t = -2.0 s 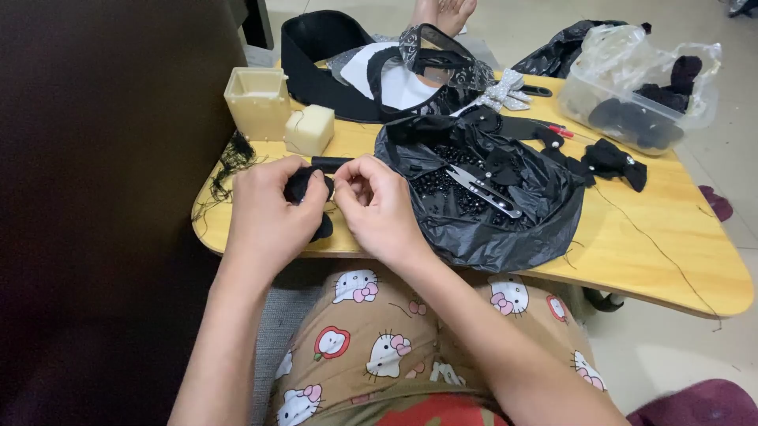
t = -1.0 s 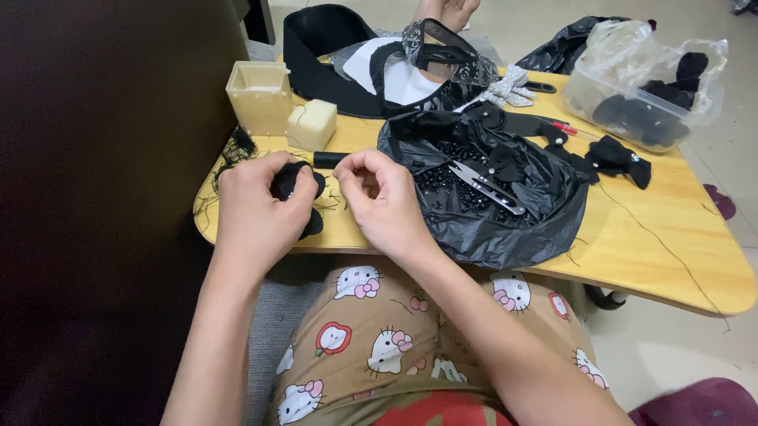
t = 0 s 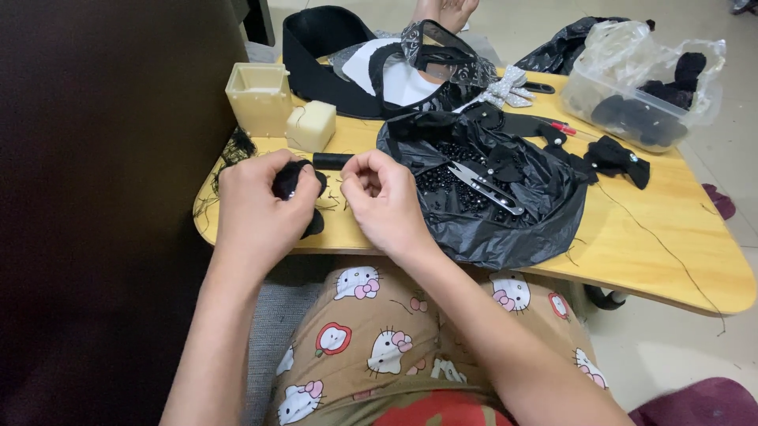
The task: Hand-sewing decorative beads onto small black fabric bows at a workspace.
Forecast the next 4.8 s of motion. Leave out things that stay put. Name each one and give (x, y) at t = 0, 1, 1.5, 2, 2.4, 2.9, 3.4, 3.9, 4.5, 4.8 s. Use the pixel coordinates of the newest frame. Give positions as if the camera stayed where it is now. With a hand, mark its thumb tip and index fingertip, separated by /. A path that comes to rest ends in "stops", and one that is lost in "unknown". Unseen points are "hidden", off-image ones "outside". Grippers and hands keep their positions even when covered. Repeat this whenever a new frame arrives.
black fabric bow with beaded center: (301, 191) (317, 191) (299, 188) (314, 191) (310, 189) (317, 191) (322, 191) (315, 194) stops
left hand: (300, 174)/(310, 193) (323, 174)/(326, 193) (297, 167)/(307, 185) (311, 166)/(327, 179) (299, 161)/(314, 171) (317, 164)/(324, 171) (321, 163)/(327, 174) (312, 169)/(318, 179) stops
right hand: (347, 180)/(340, 180) (363, 169)/(356, 181) (327, 176)/(325, 194) (334, 168)/(332, 192) (350, 162)/(339, 171) (342, 170)/(335, 170) (350, 170)/(340, 168) (344, 170)/(340, 170) (345, 175)/(338, 176) (354, 171)/(345, 172)

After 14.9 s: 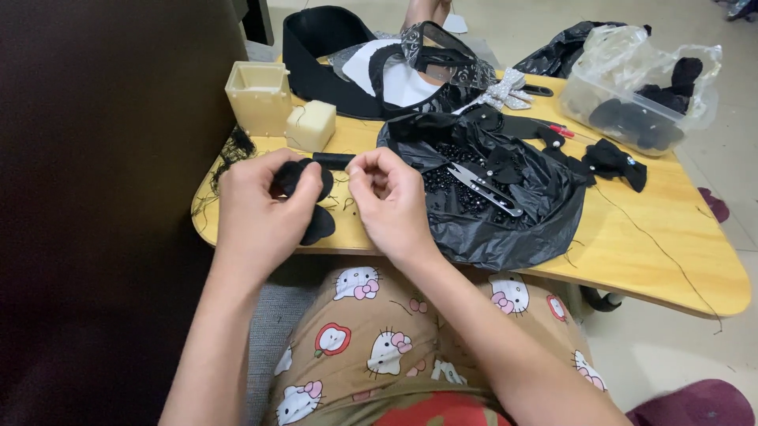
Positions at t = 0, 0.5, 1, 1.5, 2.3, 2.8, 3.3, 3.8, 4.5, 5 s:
black fabric bow with beaded center: (304, 193) (305, 198) (294, 194) (297, 194) (317, 194) (308, 181) (299, 172) (309, 179) (306, 174) (305, 173)
left hand: (306, 168)/(315, 184) (306, 171)/(317, 189) (292, 164)/(305, 183) (294, 167)/(305, 184) (319, 169)/(328, 183) (336, 183)/(326, 172) (302, 167)/(314, 186) (312, 168)/(317, 187) (306, 162)/(312, 184) (305, 164)/(308, 186)
right hand: (354, 172)/(345, 174) (337, 171)/(327, 177) (335, 170)/(328, 184) (358, 168)/(346, 175) (348, 172)/(340, 183) (348, 167)/(335, 176) (332, 182)/(328, 184) (343, 176)/(340, 184) (337, 180)/(332, 183) (351, 171)/(343, 176)

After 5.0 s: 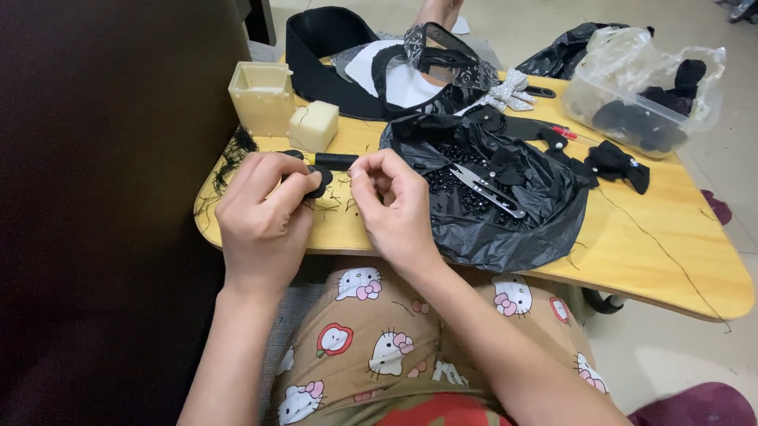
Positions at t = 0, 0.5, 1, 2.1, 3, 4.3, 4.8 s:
black fabric bow with beaded center: (309, 175) (312, 186) (312, 191) (309, 196) (318, 203) (311, 207) (313, 207)
left hand: (310, 165)/(313, 188) (331, 189)/(308, 139) (315, 175)/(317, 175) (321, 181)/(316, 188) (336, 197)/(330, 200) (313, 198)/(320, 209) (310, 200)/(319, 209)
right hand: (355, 172)/(347, 177) (337, 181)/(333, 185) (344, 172)/(336, 174) (347, 176)/(336, 180) (342, 179)/(337, 188) (328, 191)/(328, 189) (361, 170)/(351, 171)

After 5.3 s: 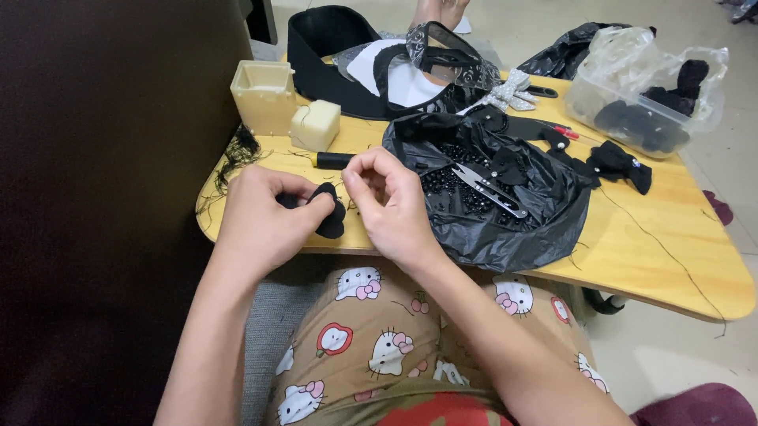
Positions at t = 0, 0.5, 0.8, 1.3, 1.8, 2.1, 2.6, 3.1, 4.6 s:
black fabric bow with beaded center: (320, 209) (326, 208) (304, 167) (307, 165) (316, 171) (317, 173) (307, 167) (312, 193) (292, 183)
left hand: (325, 201)/(326, 209) (335, 199)/(337, 204) (307, 173)/(315, 162) (299, 158)/(322, 159) (314, 165)/(332, 163) (307, 165)/(327, 165) (293, 163)/(316, 163) (316, 172)/(320, 173) (286, 159)/(284, 155)
right hand: (346, 176)/(341, 183) (343, 173)/(343, 185) (354, 167)/(349, 177) (342, 188)/(348, 187) (336, 188)/(337, 197) (345, 183)/(334, 196) (328, 186)/(335, 153) (374, 146)/(358, 179) (339, 170)/(338, 180)

